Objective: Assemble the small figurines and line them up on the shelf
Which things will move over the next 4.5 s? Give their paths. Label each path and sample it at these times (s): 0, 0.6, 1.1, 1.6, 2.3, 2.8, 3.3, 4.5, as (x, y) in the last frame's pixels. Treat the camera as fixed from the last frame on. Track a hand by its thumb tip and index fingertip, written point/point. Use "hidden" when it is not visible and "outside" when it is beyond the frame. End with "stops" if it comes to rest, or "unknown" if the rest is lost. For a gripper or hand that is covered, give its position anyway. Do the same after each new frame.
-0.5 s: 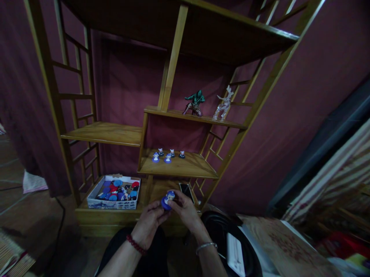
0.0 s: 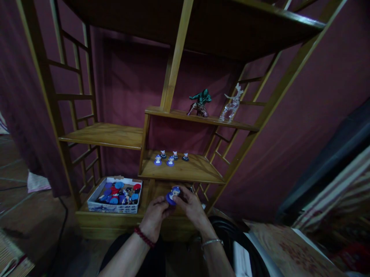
small purple and white figurine on a round purple base: (173, 195) (173, 191) (173, 191) (174, 193) (176, 196) (179, 193) (180, 193) (187, 188)
left hand: (171, 203)/(171, 200) (170, 196)/(168, 194) (169, 198)/(168, 196) (171, 200)/(169, 198) (173, 203)/(171, 201) (175, 200)/(173, 198) (176, 200)/(174, 200) (184, 197)/(184, 191)
right hand: (173, 197)/(173, 189) (173, 192)/(172, 184) (174, 192)/(172, 185) (174, 194)/(173, 187) (177, 198)/(175, 190) (180, 196)/(178, 187) (180, 196)/(178, 188) (187, 189)/(186, 182)

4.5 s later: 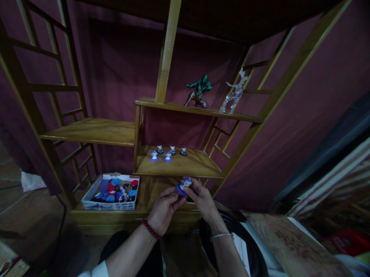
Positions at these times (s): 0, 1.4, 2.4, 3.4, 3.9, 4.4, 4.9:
small purple and white figurine on a round purple base: (184, 185) (195, 167) (196, 160) stops
left hand: (181, 196)/(181, 190) (193, 175)/(194, 170) (192, 163)/(193, 162) (186, 162)/(191, 162) stops
right hand: (185, 187)/(183, 179) (195, 168)/(195, 163) (196, 162)/(196, 158) (194, 161)/(194, 157) (193, 162)/(193, 157) stops

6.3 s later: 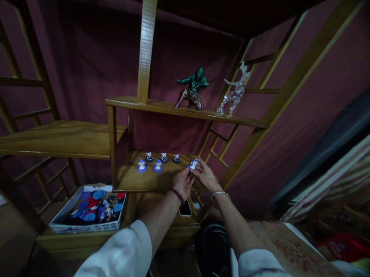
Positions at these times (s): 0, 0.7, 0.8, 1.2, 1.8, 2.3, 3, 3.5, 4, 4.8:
small purple and white figurine on a round purple base: (193, 165) (192, 160) (192, 160) (190, 159) (191, 161) (184, 165) (173, 167) stops
left hand: (189, 170)/(191, 168) (189, 164)/(192, 163) (189, 164)/(192, 163) (186, 164)/(190, 162) (185, 165)/(188, 164) (180, 170)/(184, 169) (168, 174)/(171, 173) stops
right hand: (191, 170)/(195, 160) (190, 166)/(196, 152) (189, 165)/(196, 152) (188, 163)/(194, 151) (189, 165)/(193, 154) (182, 170)/(186, 158) (171, 172)/(174, 158) stops

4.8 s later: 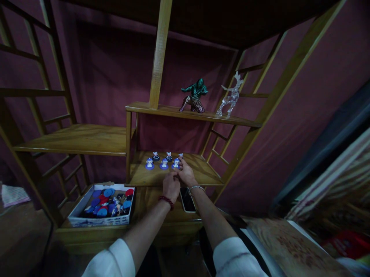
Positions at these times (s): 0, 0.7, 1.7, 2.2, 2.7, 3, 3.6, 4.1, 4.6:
right hand: (175, 168)/(177, 158) (176, 167)/(176, 158) (176, 166)/(176, 159) (176, 167)/(175, 159) (176, 167)/(176, 159) (179, 167)/(177, 158) (178, 167)/(176, 161) (184, 165)/(184, 162) (175, 170)/(172, 168)

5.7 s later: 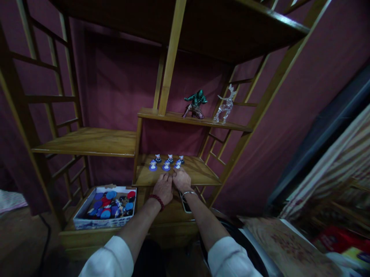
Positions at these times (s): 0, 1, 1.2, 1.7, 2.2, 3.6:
left hand: (170, 188)/(173, 178) (170, 190)/(173, 178) (170, 190)/(173, 178) (170, 194)/(172, 178) (169, 200)/(172, 181) (125, 217)/(131, 210)
right hand: (176, 174)/(173, 169) (176, 174)/(173, 170) (176, 174)/(173, 169) (176, 175)/(172, 171) (174, 182)/(169, 178) (130, 211)/(125, 207)

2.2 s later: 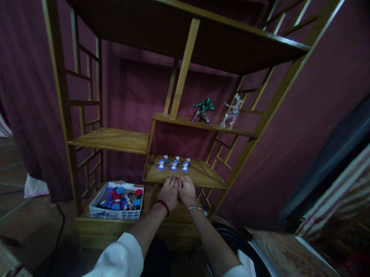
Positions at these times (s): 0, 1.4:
left hand: (175, 197)/(179, 180) (135, 209)/(139, 204)
right hand: (181, 181)/(176, 178) (139, 205)/(134, 201)

